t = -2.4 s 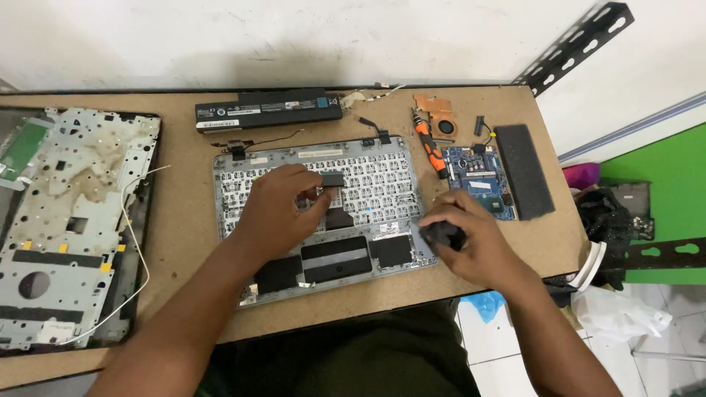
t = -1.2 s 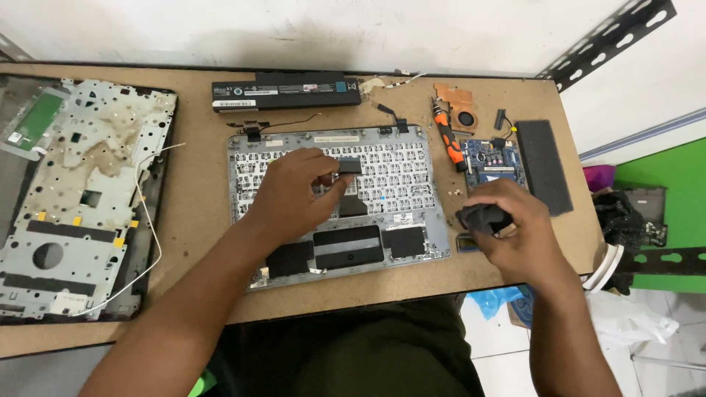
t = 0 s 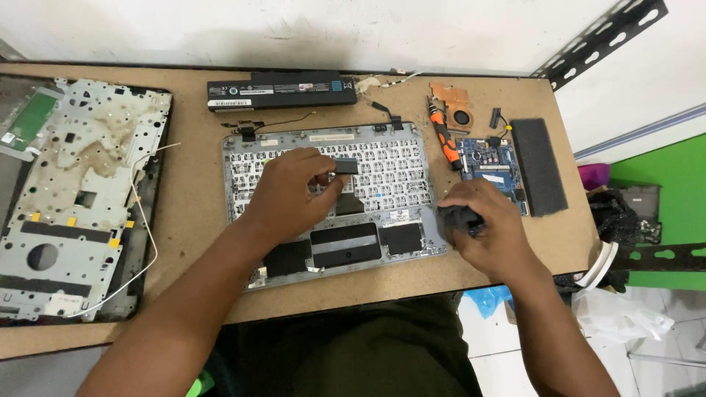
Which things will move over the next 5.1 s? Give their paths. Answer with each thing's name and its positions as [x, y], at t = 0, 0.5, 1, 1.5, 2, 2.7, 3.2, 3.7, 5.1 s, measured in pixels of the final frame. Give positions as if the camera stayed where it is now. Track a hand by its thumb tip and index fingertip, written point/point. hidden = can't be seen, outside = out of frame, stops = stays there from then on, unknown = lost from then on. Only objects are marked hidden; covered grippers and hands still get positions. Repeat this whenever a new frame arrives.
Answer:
black wiping cloth: [457, 222] [452, 221] [464, 211] [454, 209] [454, 213] [474, 188] [452, 178] [466, 187] [479, 160]
right hand: [454, 220]/[438, 205] [441, 223]/[427, 208] [458, 210]/[448, 190] [440, 208]/[435, 189] [442, 218]/[432, 198] [459, 199]/[460, 172] [437, 189]/[433, 165] [452, 196]/[447, 171] [475, 175]/[476, 147]

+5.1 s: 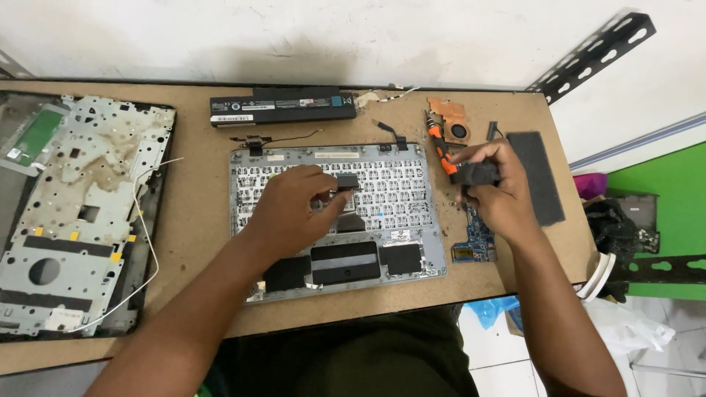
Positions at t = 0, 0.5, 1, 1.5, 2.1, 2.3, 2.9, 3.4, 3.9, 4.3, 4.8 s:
black wiping cloth: [477, 174] [501, 177] [489, 177] [483, 166] [438, 136] [410, 135] [374, 146] [372, 135] [378, 138] [380, 138] [405, 143]
right hand: [473, 189]/[474, 162] [491, 167]/[487, 169] [468, 177]/[471, 188] [468, 158]/[478, 188] [432, 141]/[428, 132] [413, 132]/[410, 126] [363, 155]/[361, 147] [362, 146]/[355, 136] [371, 153]/[364, 144] [371, 153]/[362, 143] [393, 155]/[385, 141]

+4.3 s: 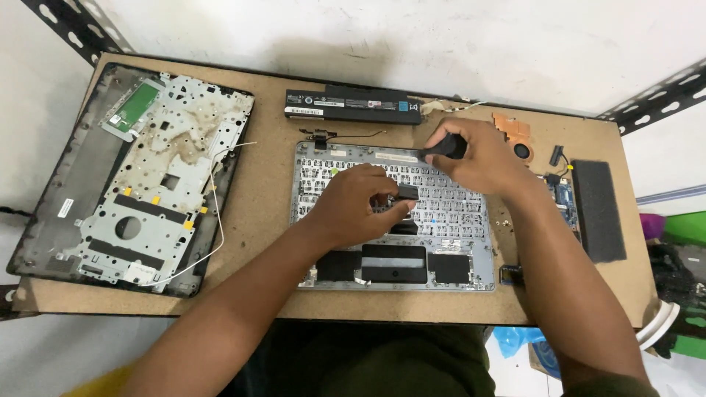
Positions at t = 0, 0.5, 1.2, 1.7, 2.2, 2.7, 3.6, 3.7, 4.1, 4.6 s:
black wiping cloth: [447, 147] [475, 155] [502, 167] [517, 176] [514, 172] [516, 167] [505, 181] [500, 179] [499, 178] [527, 176]
right hand: [435, 160]/[427, 149] [459, 166]/[454, 150] [484, 173]/[482, 156] [500, 185]/[499, 174] [495, 178]/[496, 168] [502, 168]/[499, 162] [490, 180]/[483, 176] [487, 180]/[481, 176] [493, 177]/[492, 179] [522, 165]/[514, 173]

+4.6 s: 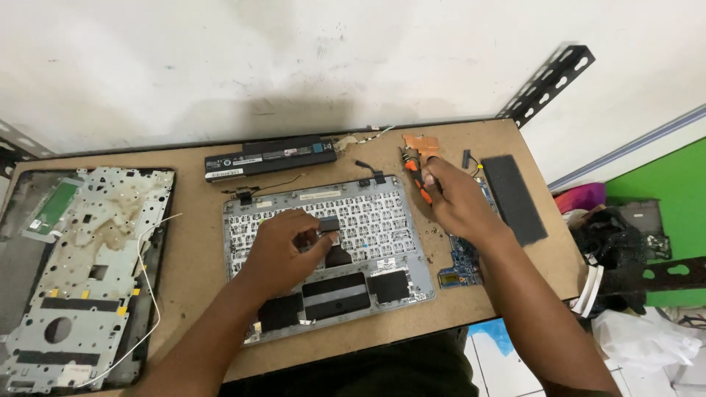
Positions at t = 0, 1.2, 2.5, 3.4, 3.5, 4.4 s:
black wiping cloth: [437, 185] [438, 194] [436, 197] stops
left hand: [332, 236]/[322, 241] [338, 235]/[323, 240] [325, 223]/[327, 232] [282, 195]/[288, 219] [283, 192]/[284, 220] [283, 194]/[300, 216]
right hand: [430, 177]/[425, 185] [423, 188]/[419, 188] [417, 188]/[414, 190] [417, 196]/[416, 194] [418, 195]/[417, 193] [413, 190]/[407, 188]

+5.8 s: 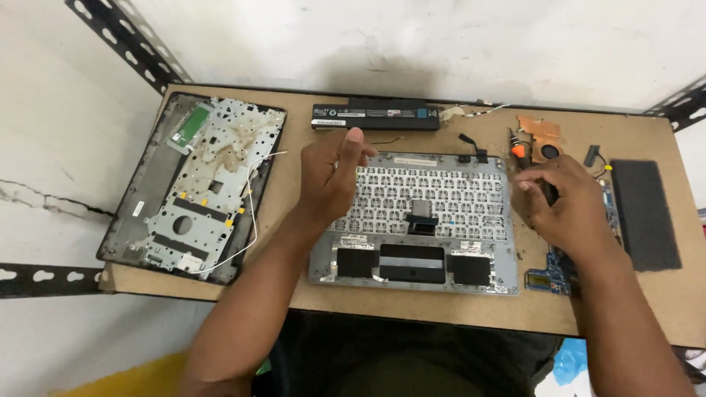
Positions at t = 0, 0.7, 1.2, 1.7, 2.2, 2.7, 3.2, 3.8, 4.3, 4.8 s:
black wiping cloth: [546, 193] [506, 195] [461, 183] [367, 152] [323, 149] [325, 150] [326, 143] [333, 144] [298, 124] [348, 147]
left hand: [356, 135]/[376, 158] [447, 184]/[453, 168] [466, 206]/[483, 165] [371, 160]/[372, 140] [317, 153]/[324, 134] [322, 151]/[323, 131] [333, 150]/[332, 156] [338, 154]/[330, 161] [310, 129]/[300, 142] [360, 154]/[358, 160]
right hand: [521, 183]/[518, 179] [495, 206]/[505, 167] [464, 200]/[472, 131] [462, 205]/[483, 142] [431, 234]/[421, 212] [433, 229]/[426, 215] [434, 229]/[429, 215] [434, 227]/[430, 218] [432, 228]/[427, 218] [426, 232]/[426, 218]

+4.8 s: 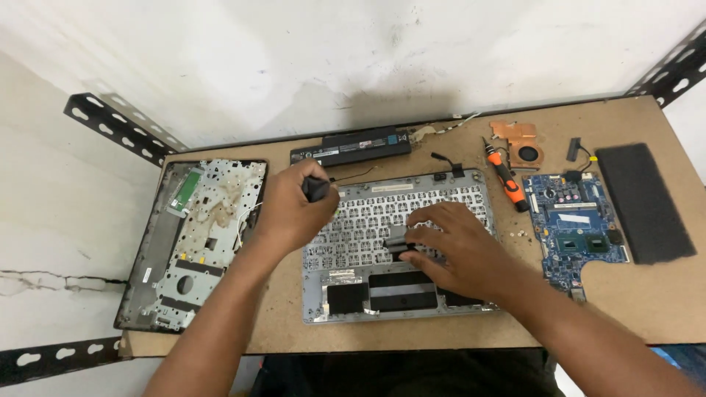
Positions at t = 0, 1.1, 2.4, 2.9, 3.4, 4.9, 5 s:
black wiping cloth: [316, 189] [373, 191] [383, 183] [394, 166] [384, 161] [383, 177] [377, 170]
silver laptop keyboard chassis: [399, 245] [398, 253] [400, 248] [395, 245] [399, 243] [414, 245] [414, 244]
left hand: [328, 192]/[327, 199] [387, 183]/[396, 174] [375, 166]/[403, 170] [395, 179]/[404, 167] [394, 161]/[396, 164] [385, 183]/[395, 174] [384, 176]/[392, 167]
right hand: [407, 256]/[405, 242] [410, 245]/[405, 237] stops

